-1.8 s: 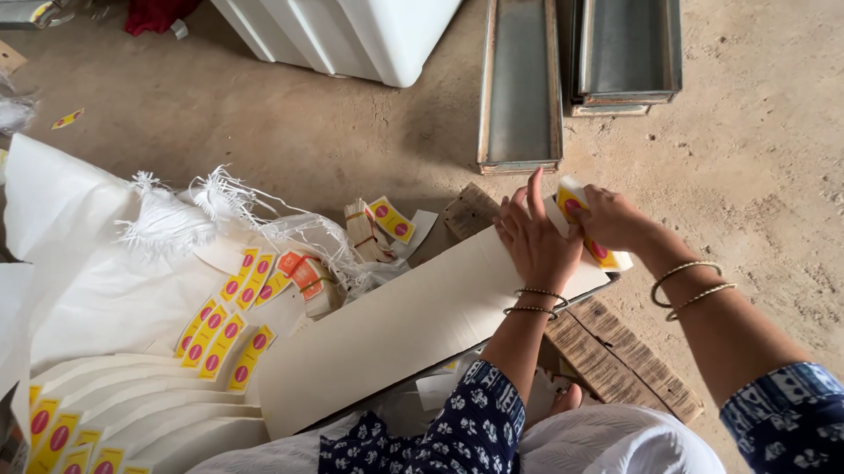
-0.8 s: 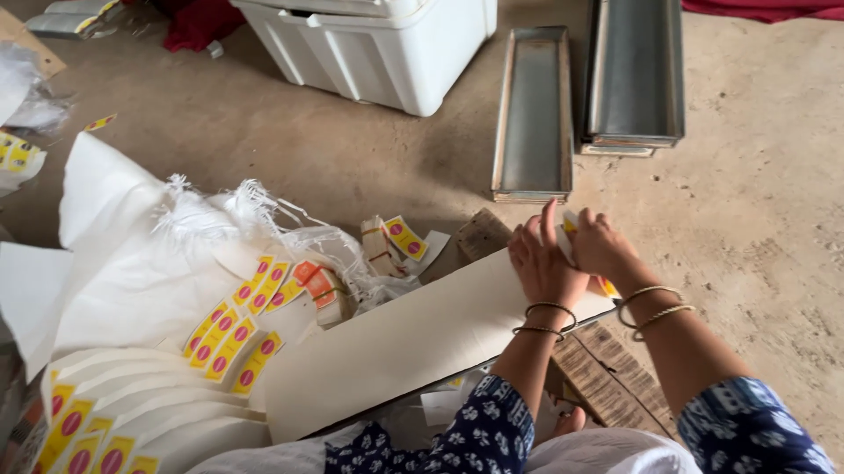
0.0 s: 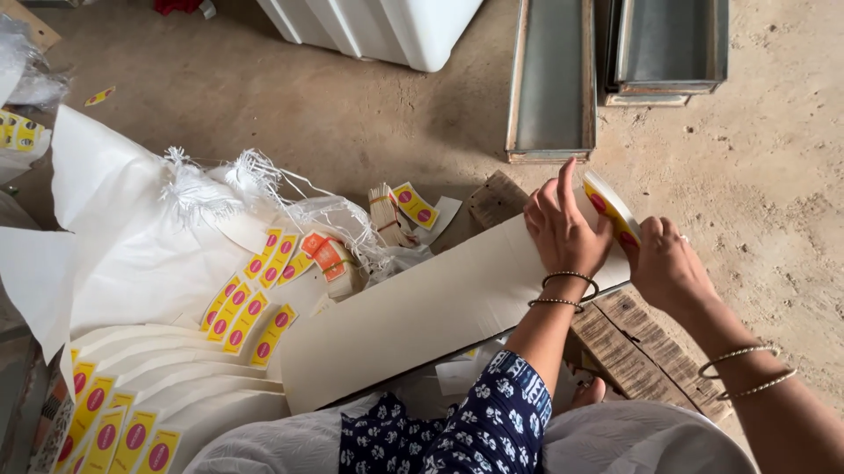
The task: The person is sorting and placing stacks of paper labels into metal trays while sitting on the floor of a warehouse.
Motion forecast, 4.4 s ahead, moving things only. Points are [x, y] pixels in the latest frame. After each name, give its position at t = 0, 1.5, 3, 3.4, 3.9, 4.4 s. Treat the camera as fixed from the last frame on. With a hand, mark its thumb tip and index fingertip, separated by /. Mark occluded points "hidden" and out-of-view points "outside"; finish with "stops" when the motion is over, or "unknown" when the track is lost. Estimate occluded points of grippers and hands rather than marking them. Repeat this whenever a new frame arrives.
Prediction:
small stack of yellow labels: [611, 213] outside [633, 469] [627, 455] [636, 199] [610, 214]
left hand: [605, 217]/[568, 160] outside [616, 457]/[624, 452] [620, 450]/[625, 449] [597, 202]/[555, 139] [596, 197]/[552, 142]
right hand: [635, 247]/[648, 241] outside outside outside [637, 183]/[640, 177] [597, 198]/[610, 195]

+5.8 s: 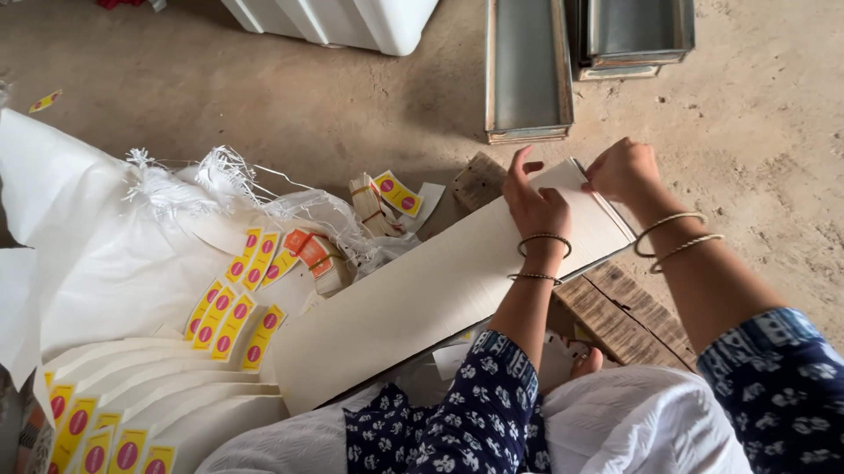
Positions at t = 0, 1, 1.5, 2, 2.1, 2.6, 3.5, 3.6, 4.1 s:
left hand: [540, 195]/[529, 148] outside outside outside outside outside/[516, 455] outside outside outside
right hand: [577, 191]/[590, 186] outside outside outside outside outside outside outside outside

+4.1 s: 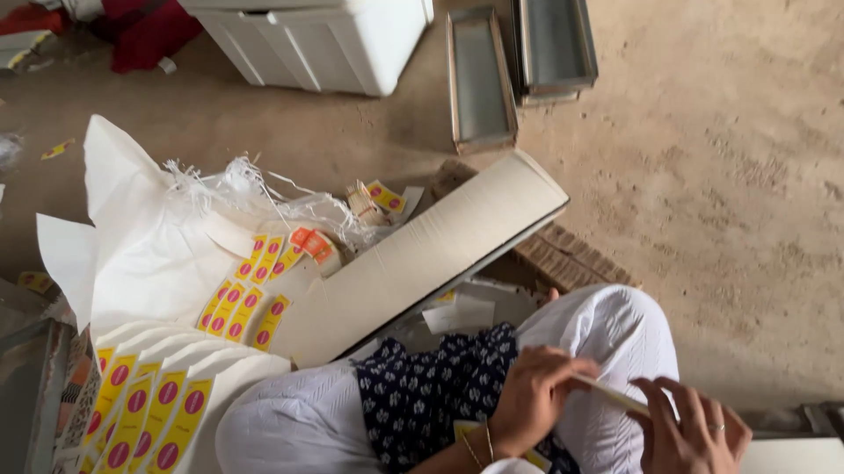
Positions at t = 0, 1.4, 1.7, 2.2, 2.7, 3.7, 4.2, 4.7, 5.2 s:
small stack of yellow labels: [613, 396] [542, 177] [538, 185] [538, 186] [543, 206] hidden hidden hidden hidden
thin stack of yellow labels: [501, 445] hidden hidden hidden hidden hidden [504, 398] [496, 381] [558, 357]
left hand: [586, 380]/[591, 377] [530, 170]/[487, 131] [529, 168]/[487, 130] [524, 172]/[488, 133] [520, 167]/[485, 131] [496, 265]/[494, 249] [509, 411]/[507, 378] [499, 397]/[507, 393] [527, 357]/[538, 334]
right hand: [633, 409]/[646, 388] [538, 165]/[541, 161] [531, 173]/[539, 172] [526, 174]/[532, 176] [515, 180]/[532, 177] [574, 227]/[578, 228] [545, 440]/[554, 394] [529, 439]/[526, 393] [614, 389]/[612, 386]

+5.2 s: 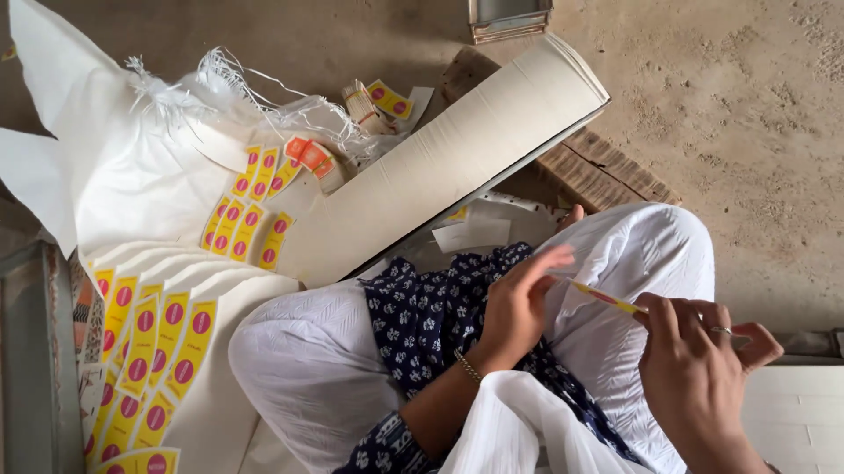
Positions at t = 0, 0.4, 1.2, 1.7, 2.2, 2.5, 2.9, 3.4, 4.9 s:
long metal tray packed with labels: [444, 163] [444, 163] [444, 163] [444, 163] [444, 163] [444, 163] [444, 163] [444, 163] [488, 150]
thin stack of yellow labels: [604, 298] [609, 298] [595, 66] [573, 84] [574, 90] [573, 89] [578, 101] [583, 90] hidden
left hand: [556, 283]/[571, 259] [584, 290]/[592, 273] [563, 73]/[512, 18] [568, 56]/[516, 12] [561, 69]/[517, 13] [565, 60]/[518, 11] [566, 63]/[518, 14] [567, 58]/[520, 9] [361, 226]/[321, 216]
right hand: [653, 317]/[650, 313] [649, 313]/[648, 300] [579, 43]/[589, 39] [562, 66]/[571, 65] [582, 89]/[585, 94] [554, 60]/[561, 56] [551, 71]/[559, 66] [562, 71]/[572, 68] [657, 90]/[655, 92]

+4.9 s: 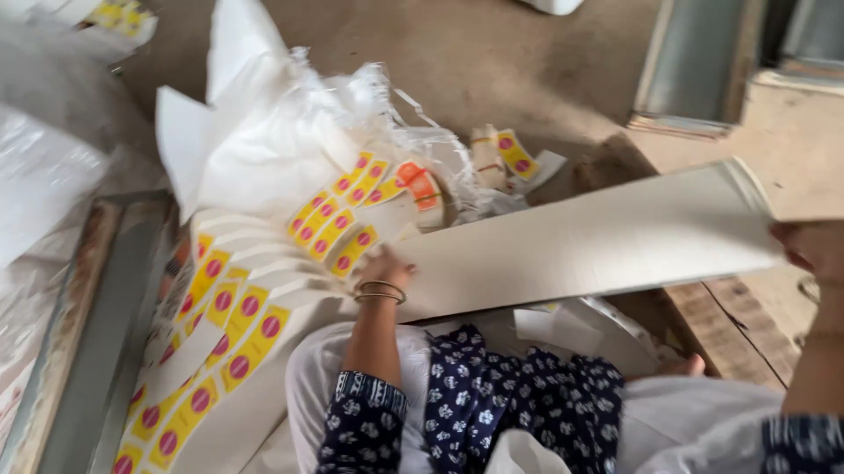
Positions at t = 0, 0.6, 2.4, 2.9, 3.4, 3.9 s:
long metal tray packed with labels: [580, 244] [570, 260] [685, 314] [646, 303] [662, 296] [626, 288]
wooden block: [692, 283] [692, 283] [692, 283] [709, 301] [802, 332] outside
left hand: [422, 265]/[387, 242] [376, 245]/[359, 266] [736, 257]/[675, 248] [823, 252]/[737, 274] [821, 236]/[736, 258] [795, 229]/[725, 247]
right hand: [805, 230]/[800, 230] [778, 206]/[774, 235] [800, 405]/[821, 391] [731, 415]/[772, 387] [785, 446]/outside outside

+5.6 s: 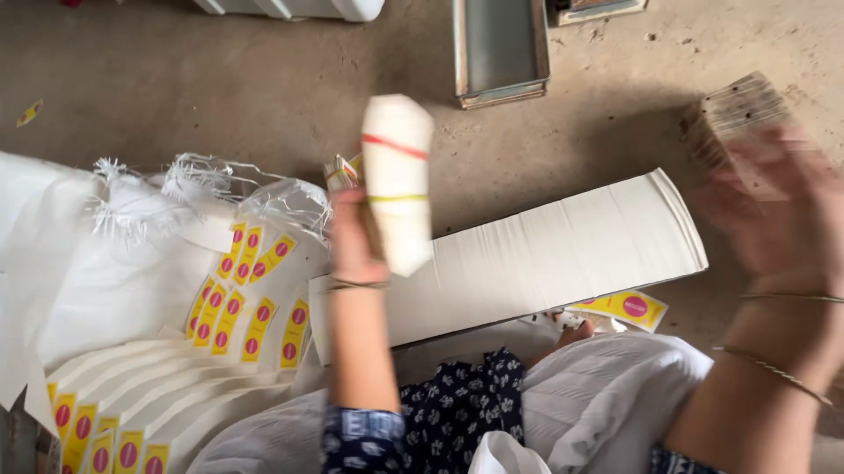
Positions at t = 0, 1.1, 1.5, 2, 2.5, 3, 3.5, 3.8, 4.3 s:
orange label bundle with red and green rubber bands: [397, 182] [626, 176] [694, 97] [682, 144] [734, 241] [565, 111] [550, 138] stops
left hand: [356, 189]/[386, 172] [624, 213]/[631, 158] [672, 165]/[694, 121] [660, 197]/[681, 150] [696, 257]/[739, 241] [577, 131]/[576, 99] [652, 154]/[663, 153] [654, 146]/[666, 143] [656, 155]/[669, 153]
right hand: [781, 148]/[749, 139] outside outside outside outside [752, 203]/[747, 203] [699, 233]/[707, 229] [708, 229]/[718, 227] [713, 237]/[720, 234]

